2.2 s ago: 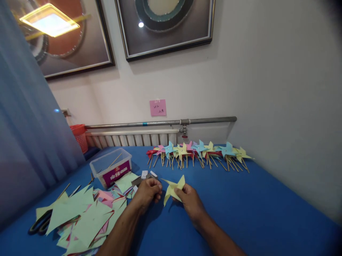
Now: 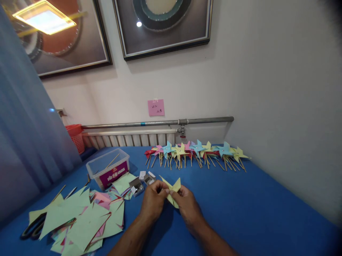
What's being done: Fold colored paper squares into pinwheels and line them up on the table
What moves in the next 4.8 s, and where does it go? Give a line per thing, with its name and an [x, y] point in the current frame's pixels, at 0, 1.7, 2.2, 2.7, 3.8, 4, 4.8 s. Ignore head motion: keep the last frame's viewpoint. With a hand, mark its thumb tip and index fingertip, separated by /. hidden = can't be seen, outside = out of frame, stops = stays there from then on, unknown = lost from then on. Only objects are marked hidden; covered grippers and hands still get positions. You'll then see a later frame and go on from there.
yellow paper pinwheel: [172, 191] [171, 191] [171, 192] [175, 186] [178, 186] stops
thin wooden stick: hidden hidden hidden [142, 157] [166, 192] stops
left hand: [170, 188]/[168, 191] [114, 153]/[116, 155] [112, 156]/[112, 158] [144, 164]/[142, 154] [164, 196]/[167, 196] [166, 195]/[167, 196] [162, 195]/[168, 197]
right hand: [167, 189]/[167, 187] [168, 189]/[167, 187] [168, 189]/[167, 188] [170, 186]/[172, 185] [173, 184]/[176, 184] stops

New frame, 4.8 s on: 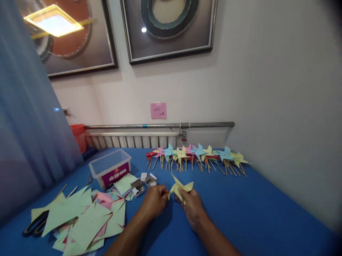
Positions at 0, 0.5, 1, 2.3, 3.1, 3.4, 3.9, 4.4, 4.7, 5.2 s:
yellow paper pinwheel: [181, 189] [180, 189] [180, 189] [180, 189] [182, 188] [188, 184] [192, 183] [172, 159] [156, 148] [154, 151]
thin wooden stick: [169, 194] [169, 194] [169, 194] [169, 194] [172, 194] [173, 192] [175, 190] [160, 171] [150, 160] [151, 163]
left hand: [163, 197]/[168, 199] [163, 196]/[167, 198] [162, 195]/[168, 197] [163, 196]/[168, 199] [165, 196]/[170, 200] [164, 196]/[168, 197] [162, 193]/[164, 198] [151, 178]/[153, 180] [145, 165]/[147, 166] [148, 163]/[148, 165]
right hand: [175, 186]/[178, 186] [176, 186]/[179, 186] [175, 187]/[180, 187] [175, 187]/[179, 187] [176, 187]/[180, 186] [184, 183]/[188, 182] [187, 182]/[192, 182] [186, 177]/[187, 179] [178, 181]/[179, 183] [178, 183]/[178, 184]

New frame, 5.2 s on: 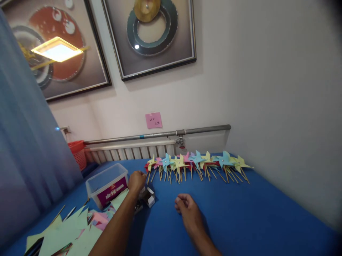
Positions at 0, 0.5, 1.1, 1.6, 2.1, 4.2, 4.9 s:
light green paper square: [87, 242] [87, 242] [84, 248] [62, 241] [141, 197] [171, 207] [167, 210]
red paper square: hidden hidden hidden [71, 230] [150, 201] [100, 251] [100, 251]
left hand: [145, 176]/[145, 178] outside outside [68, 246]/[74, 245] [138, 200]/[136, 208] [159, 199]/[160, 201] [157, 200]/[158, 204]
right hand: [176, 196]/[176, 198] [169, 203]/[170, 211] [166, 208]/[168, 215] [163, 210]/[165, 218] [165, 206]/[163, 212] unknown

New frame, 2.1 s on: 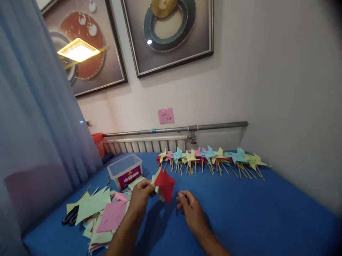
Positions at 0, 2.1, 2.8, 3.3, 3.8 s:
light green paper square: [157, 181] [183, 194] [180, 196] [184, 197] [182, 193]
red paper square: [165, 185] [123, 219] stops
left hand: [154, 183]/[152, 190] [172, 186]/[172, 188] [170, 187]/[171, 190] [175, 190]/[179, 196] [176, 189]/[176, 194]

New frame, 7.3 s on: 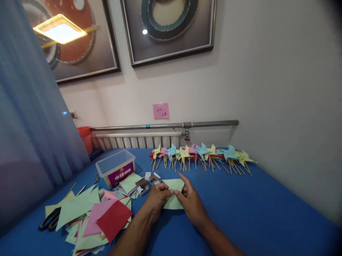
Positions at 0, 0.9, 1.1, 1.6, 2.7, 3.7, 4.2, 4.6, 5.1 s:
light green paper square: [173, 193] [172, 196] [173, 197] [174, 196] [174, 195] [167, 187] [171, 188] [172, 188] [173, 192]
left hand: [177, 191]/[168, 192] [175, 190]/[168, 192] [176, 191]/[169, 192] [174, 193]/[168, 193] [176, 190]/[168, 193] [169, 185]/[163, 187] [173, 187]/[167, 188] [174, 188]/[167, 191] [176, 191]/[168, 193]
right hand: [174, 189]/[176, 173] [181, 181]/[173, 182] [178, 182]/[172, 186] [173, 187]/[175, 183] [172, 188]/[171, 190] [172, 198]/[165, 195] [175, 188]/[175, 194] [175, 190]/[176, 196] [171, 188]/[171, 187]

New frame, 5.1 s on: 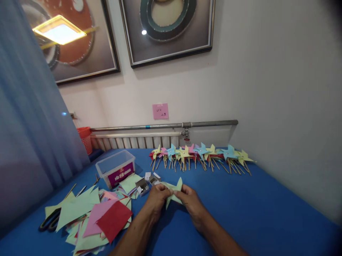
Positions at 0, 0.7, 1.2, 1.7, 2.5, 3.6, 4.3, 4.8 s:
left hand: [176, 190]/[168, 193] [174, 190]/[170, 192] [174, 190]/[170, 191] [163, 183]/[162, 186] [139, 188]/[140, 189] [140, 188]/[142, 191] [141, 181]/[141, 185] [152, 180]/[151, 184]

